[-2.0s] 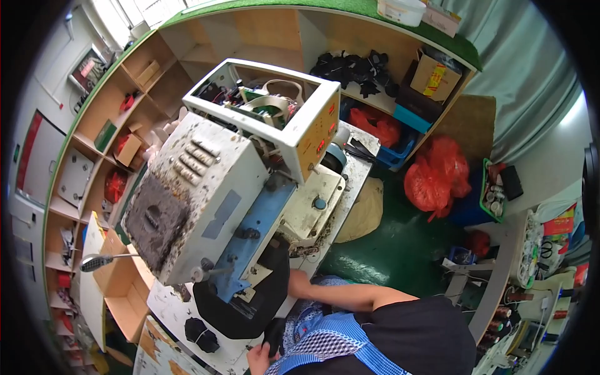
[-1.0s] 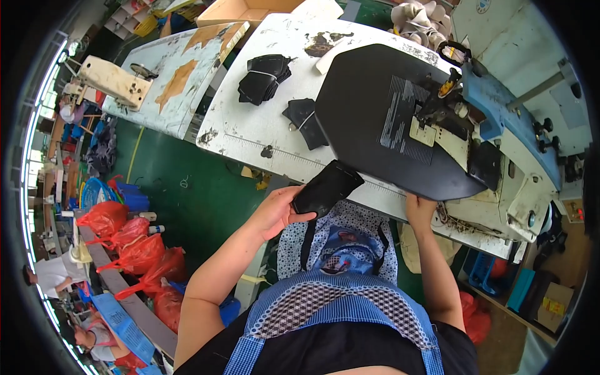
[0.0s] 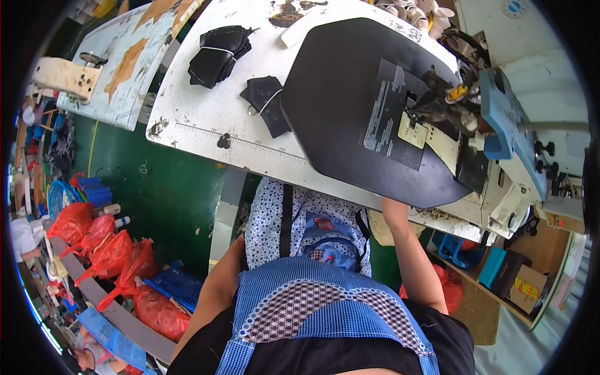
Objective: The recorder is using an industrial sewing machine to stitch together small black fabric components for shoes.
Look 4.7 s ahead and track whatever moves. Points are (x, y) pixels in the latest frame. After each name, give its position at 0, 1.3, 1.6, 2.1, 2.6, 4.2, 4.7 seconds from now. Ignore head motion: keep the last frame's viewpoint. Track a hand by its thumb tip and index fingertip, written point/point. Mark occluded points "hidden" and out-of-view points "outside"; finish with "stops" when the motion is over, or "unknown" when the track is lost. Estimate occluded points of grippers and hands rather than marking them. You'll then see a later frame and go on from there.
black fabric shoe piece: hidden (387, 160) (394, 158) (387, 143) (388, 136) (391, 75) (300, 15)
left hand: (264, 208)/(263, 207) (389, 170)/(388, 136) (396, 165)/(395, 132) (366, 150)/(391, 123) (364, 145)/(392, 132) (377, 92)/(393, 69) (276, 8)/outside
right hand: (379, 183)/(376, 176) (380, 200)/(391, 178) (383, 197)/(397, 172) (371, 195)/(379, 168) (364, 194)/(376, 163) (374, 167)/(396, 136) (373, 220)/(381, 215)

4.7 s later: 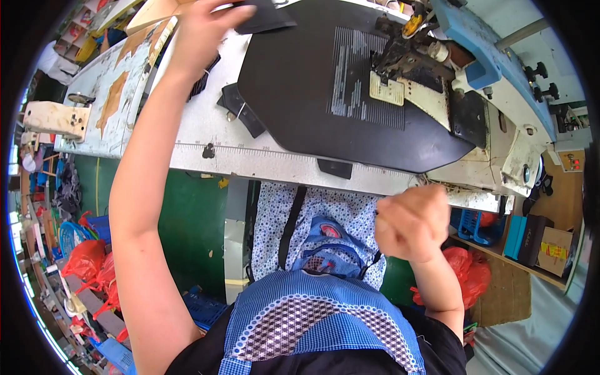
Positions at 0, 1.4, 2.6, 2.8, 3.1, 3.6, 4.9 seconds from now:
stack of black fabric pieces: (335, 168) (335, 168) (335, 168) (335, 168) (335, 168) (335, 168) (299, 168)
small bundle of black fabric pieces: (242, 108) (242, 108) hidden hidden hidden hidden (262, 103)
black fabric shoe piece: hidden (382, 118) (379, 95) (376, 80) (378, 67) (366, 47) hidden
left hand: (240, 12)/outside (330, 120)/(378, 95) (350, 114)/(368, 82) (344, 93)/(365, 69) (341, 84)/(363, 69) (349, 68)/(360, 51) (255, 120)/(237, 113)
right hand: (375, 204)/(381, 195) (395, 158)/(398, 125) (365, 173)/(383, 129) (356, 168)/(375, 117) (345, 158)/(371, 109) (345, 143)/(369, 94) (289, 122)/(286, 95)

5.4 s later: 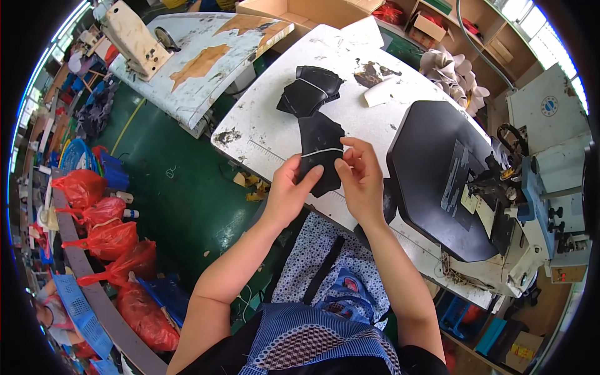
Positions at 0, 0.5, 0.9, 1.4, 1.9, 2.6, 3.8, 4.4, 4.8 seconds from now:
small bundle of black fabric pieces: (322, 153) (321, 184) (330, 174) (309, 169) (320, 167) (328, 170) stops
black fabric shoe piece: hidden hidden hidden hidden hidden (327, 261) (443, 217) (441, 215) (450, 214)
left hand: (320, 170)/(318, 159) (311, 198)/(308, 185) (320, 188)/(314, 173) (290, 151)/(302, 157) (315, 149)/(311, 154) (328, 206)/(331, 186) (431, 206)/(452, 194) (435, 201)/(457, 192) (432, 223)/(455, 198)
right hand: (337, 163)/(344, 143) (344, 171)/(346, 163) (360, 159)/(362, 157) (340, 156)/(341, 141) (333, 192)/(336, 174) (355, 267)/(357, 258) (434, 250)/(445, 231) (429, 252)/(443, 231) (421, 261)/(444, 237)

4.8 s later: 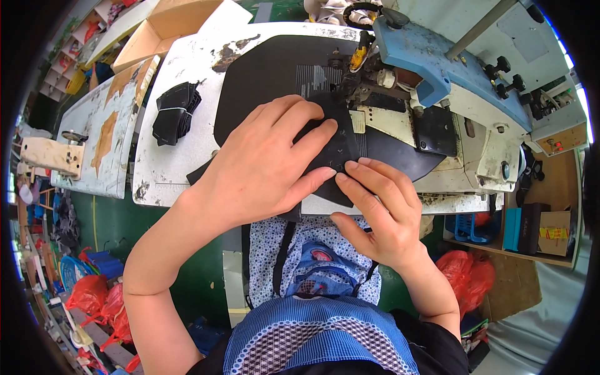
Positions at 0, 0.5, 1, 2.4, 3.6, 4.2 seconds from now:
small bundle of black fabric pieces: (199, 173) (199, 173) (199, 173) (199, 173) (175, 178) (189, 155)
black fabric shoe piece: (337, 148) (335, 122) (330, 98) hidden hidden hidden
black fabric shoe piece: hidden hidden hidden hidden (232, 194) (298, 243)
black fabric shoe piece: hidden hidden hidden (288, 209) (333, 200) hidden
left hand: (320, 169)/(331, 128) (312, 152)/(321, 117) (302, 125)/(318, 108) (286, 224)/(285, 218) (180, 180)/(176, 187) (263, 263)/(278, 238)
right hand: (338, 214)/(342, 179) (331, 201)/(337, 162) (315, 190)/(326, 147) (317, 203)/(303, 204) (249, 192)/(249, 188) (367, 227)/(405, 205)

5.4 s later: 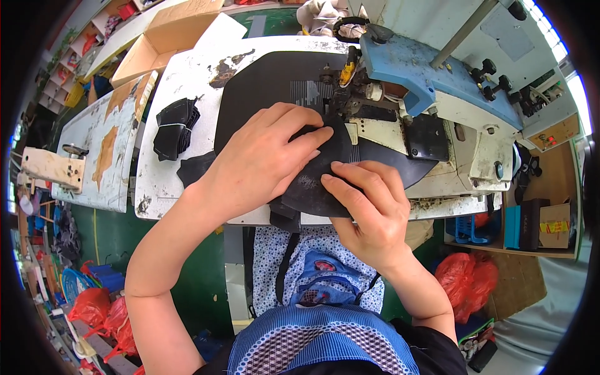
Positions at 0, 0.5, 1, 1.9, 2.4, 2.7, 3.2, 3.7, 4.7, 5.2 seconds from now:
black fabric shoe piece: (317, 171) (315, 163) (312, 145) (324, 130) (314, 101) (300, 80) hidden hidden hidden hidden
left hand: (306, 155)/(326, 130) (301, 143)/(326, 126) (296, 150)/(319, 129) (311, 141)/(321, 117) (304, 111)/(310, 87) (289, 86)/(296, 69) (186, 130)/(169, 111) (276, 199)/(261, 172) (277, 204)/(262, 183) (272, 202)/(251, 173)
right hand: (341, 209)/(331, 178) (333, 207)/(323, 172) (314, 202)/(319, 167) (325, 184)/(337, 153) (318, 178)/(328, 147) (325, 176)/(330, 147) (347, 223)/(359, 199) (347, 203)/(357, 188) (295, 212)/(297, 199) (272, 198)/(276, 179)

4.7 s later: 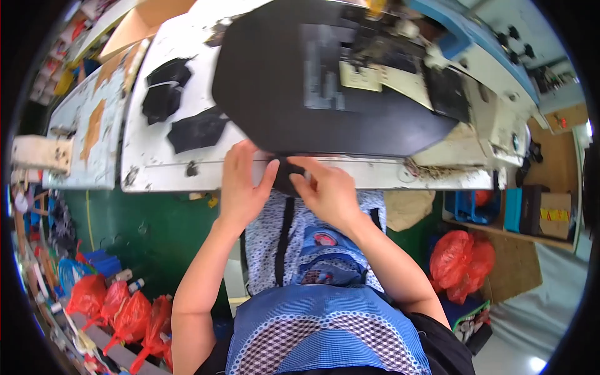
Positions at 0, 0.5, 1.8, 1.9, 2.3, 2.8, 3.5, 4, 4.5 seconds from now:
stack of black fabric pieces: (289, 176) (290, 166) (223, 178) (221, 179) (210, 169) (216, 167) (271, 236) (253, 203) (232, 151)
metal tweezers with string: hidden hidden (404, 186) (402, 183) (504, 153) (379, 103) (394, 185) (396, 77) (377, 68)
left hand: (275, 168)/(259, 144) (269, 166)/(247, 135) (227, 184)/(222, 157) (227, 181)/(222, 157) (214, 176)/(211, 151) (229, 168)/(228, 149) (283, 217)/(309, 206) (261, 200)/(271, 177) (243, 160)/(240, 139)
right hand: (295, 176)/(297, 162) (270, 162)/(273, 141) (414, 188)/(432, 186) (421, 195)/(436, 191) (522, 168)/(529, 161) (391, 102)/(393, 114) (415, 198)/(422, 198) (399, 87)/(394, 106) (377, 74)/(392, 105)

